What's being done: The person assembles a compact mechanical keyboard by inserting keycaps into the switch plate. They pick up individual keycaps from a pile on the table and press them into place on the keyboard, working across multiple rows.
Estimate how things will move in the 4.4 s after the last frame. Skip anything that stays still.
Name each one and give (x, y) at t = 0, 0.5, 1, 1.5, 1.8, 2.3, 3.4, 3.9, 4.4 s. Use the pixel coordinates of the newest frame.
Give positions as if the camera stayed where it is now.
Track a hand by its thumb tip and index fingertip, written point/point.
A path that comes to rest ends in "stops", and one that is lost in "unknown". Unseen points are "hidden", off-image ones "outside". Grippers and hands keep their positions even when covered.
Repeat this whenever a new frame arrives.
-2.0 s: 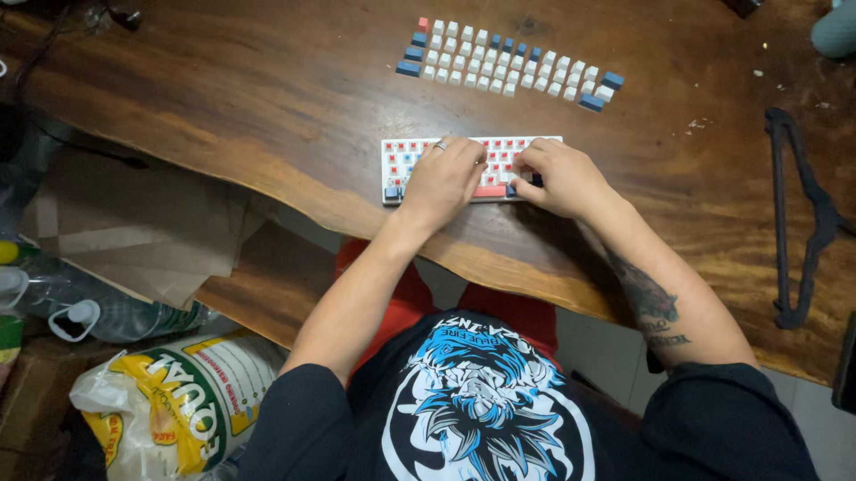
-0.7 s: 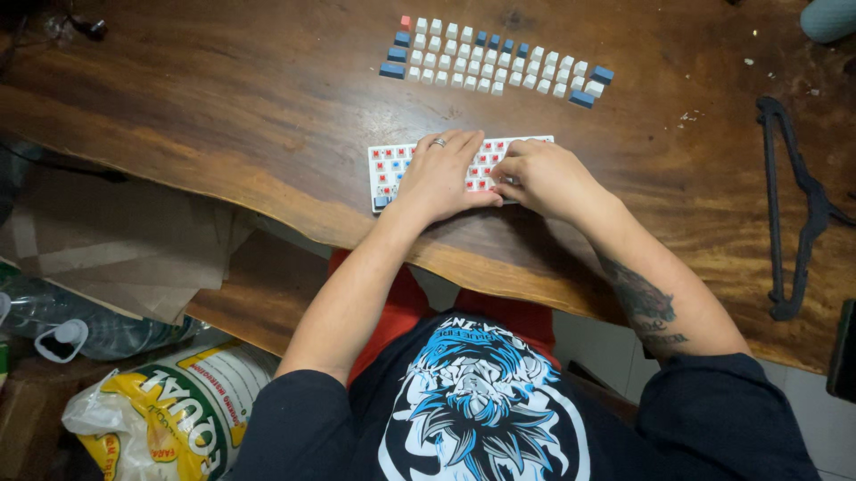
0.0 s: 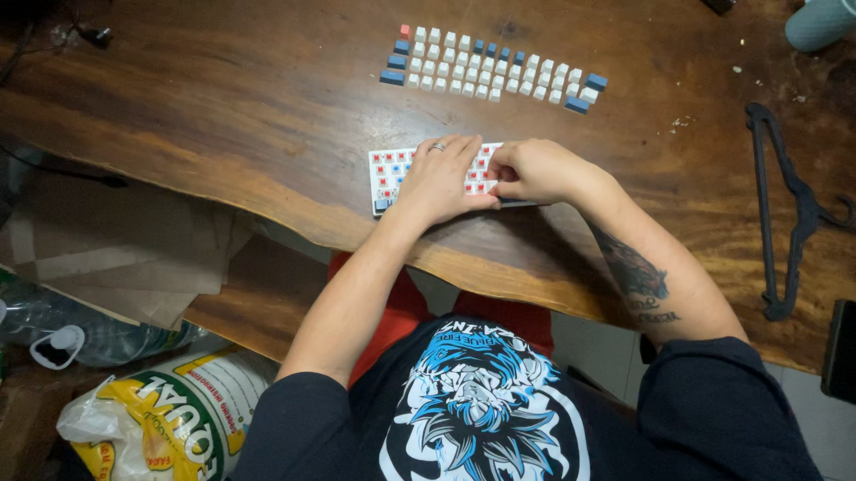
left hand: (493, 208)/(476, 138) (492, 210)/(476, 140) (493, 207)/(477, 140) (488, 189)/(489, 173) (490, 193)/(491, 180) (489, 195)/(484, 183) (489, 191)/(486, 174) (491, 190)/(486, 175) (490, 194)/(496, 160)

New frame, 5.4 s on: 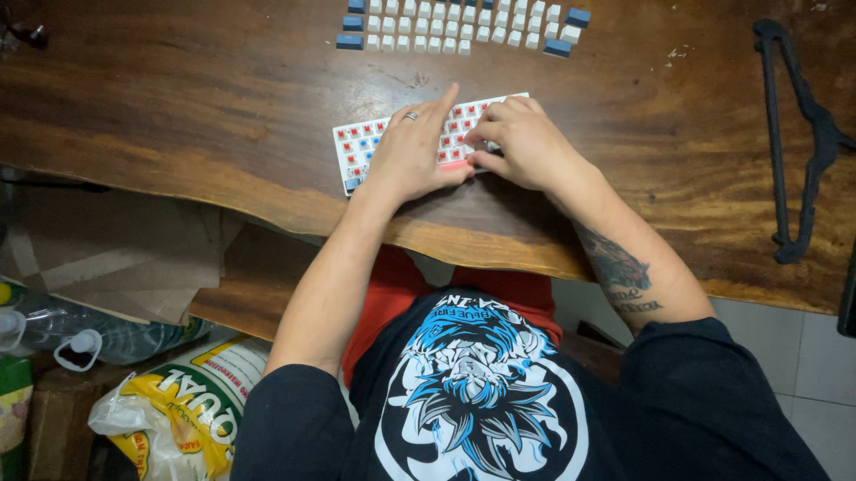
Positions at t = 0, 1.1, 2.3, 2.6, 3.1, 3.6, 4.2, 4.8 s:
white keycap: (471, 146) (490, 74) (476, 45) stops
left hand: (469, 174)/(449, 83) (468, 173)/(455, 89) (465, 171)/(455, 93) (466, 175)/(455, 94) stops
right hand: (478, 162)/(473, 142) (493, 80)/(499, 69) (479, 51)/(487, 38) (528, 20)/(541, 18) (500, 37)/(511, 26) (499, 38)/(505, 30) (497, 147)/(490, 130) (493, 158)/(486, 138)

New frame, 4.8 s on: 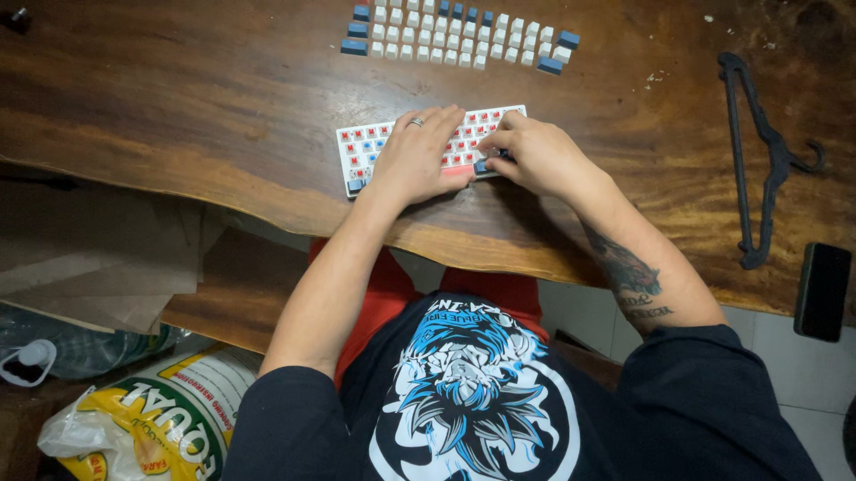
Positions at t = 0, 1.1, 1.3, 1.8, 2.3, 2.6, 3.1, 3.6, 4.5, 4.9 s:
left hand: (466, 179)/(460, 111) (469, 177)/(460, 111) (467, 179)/(461, 112) (467, 177)/(461, 111) (468, 176)/(463, 109) (472, 175)/(474, 134) (475, 171)/(478, 146) (475, 160)/(474, 149) (475, 160)/(474, 147) (477, 185)/(475, 112)
right hand: (490, 167)/(484, 148) (488, 163)/(489, 146) (490, 163)/(489, 147) (488, 163)/(490, 147) (494, 166)/(492, 149) (501, 180)/(485, 162) (502, 175)/(487, 157) (503, 185)/(489, 166) (496, 183)/(486, 160) (491, 177)/(483, 150)

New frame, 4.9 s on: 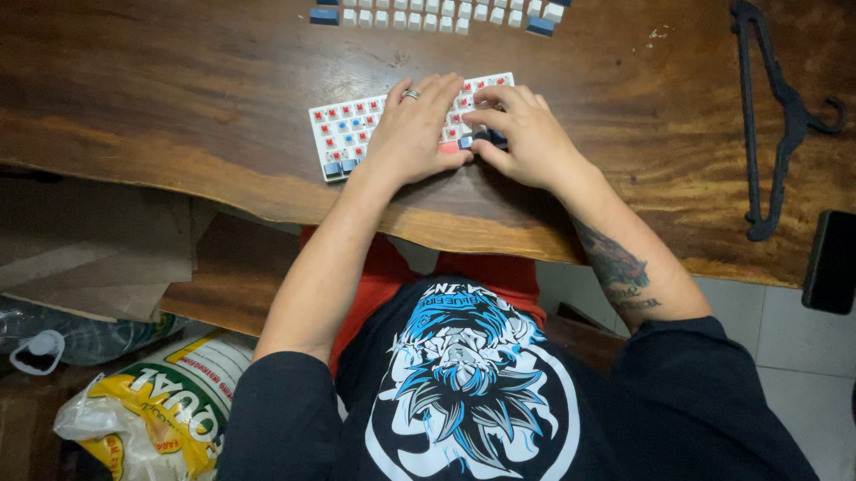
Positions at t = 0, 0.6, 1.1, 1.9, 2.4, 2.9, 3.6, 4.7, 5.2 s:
left hand: (465, 158)/(458, 78) (469, 147)/(460, 80) (465, 147)/(462, 80) (457, 141)/(462, 119) (465, 151)/(467, 132) (472, 144)/(466, 133) (471, 144)/(467, 132) (473, 145)/(468, 130) (477, 149)/(467, 139)
right hand: (478, 149)/(468, 120) (481, 144)/(472, 123) (474, 137)/(475, 118) (488, 172)/(488, 100) (485, 170)/(483, 124) stops

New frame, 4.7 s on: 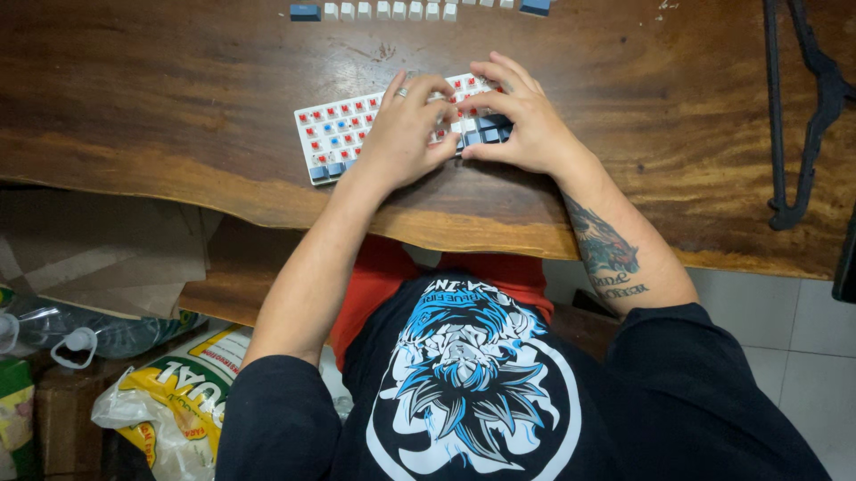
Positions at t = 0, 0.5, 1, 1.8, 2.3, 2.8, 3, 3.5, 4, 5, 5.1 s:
white keycap: (456, 127) (457, 125) (455, 125) (458, 125) (460, 125) (460, 124) (460, 125) (459, 114) (455, 105) (469, 13) (470, 11)
left hand: (455, 137)/(449, 122) (460, 141)/(449, 131) (454, 140)/(450, 126) (456, 136)/(452, 120) (460, 135)/(454, 119) (457, 135)/(450, 122) (457, 135)/(451, 117) (456, 123)/(451, 109) (454, 116)/(454, 99) (457, 120)/(450, 80) (458, 120)/(451, 81)
right hand: (469, 159)/(465, 109) (468, 158)/(463, 109) (468, 158)/(463, 109) (469, 159)/(463, 108) (471, 158)/(466, 108) (470, 158)/(465, 109) (470, 157)/(465, 108) (470, 152)/(468, 104) (466, 119)/(467, 98) (480, 21)/(489, 8) (481, 19)/(490, 7)

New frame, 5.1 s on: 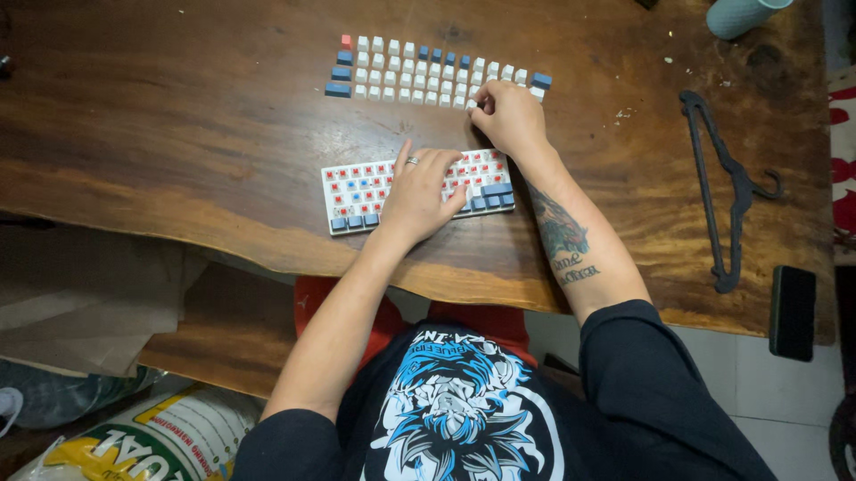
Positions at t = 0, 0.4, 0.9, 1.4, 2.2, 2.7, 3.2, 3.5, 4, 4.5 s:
left hand: (461, 188)/(457, 156) (461, 188)/(457, 156) (465, 193)/(457, 156) (416, 226)/(393, 158) (394, 224)/(353, 159) (394, 223)/(353, 161) (394, 223)/(354, 159) (394, 223)/(354, 159) (400, 222)/(362, 160) (480, 197)/(479, 178)
right hand: (474, 111)/(481, 103) (475, 111)/(480, 101) (480, 117)/(486, 101) (486, 201)/(481, 178) (487, 199)/(483, 181) (490, 200)/(484, 179) (488, 194)/(486, 174) (488, 193)/(485, 174) (489, 195)/(489, 177) (500, 206)/(494, 192)

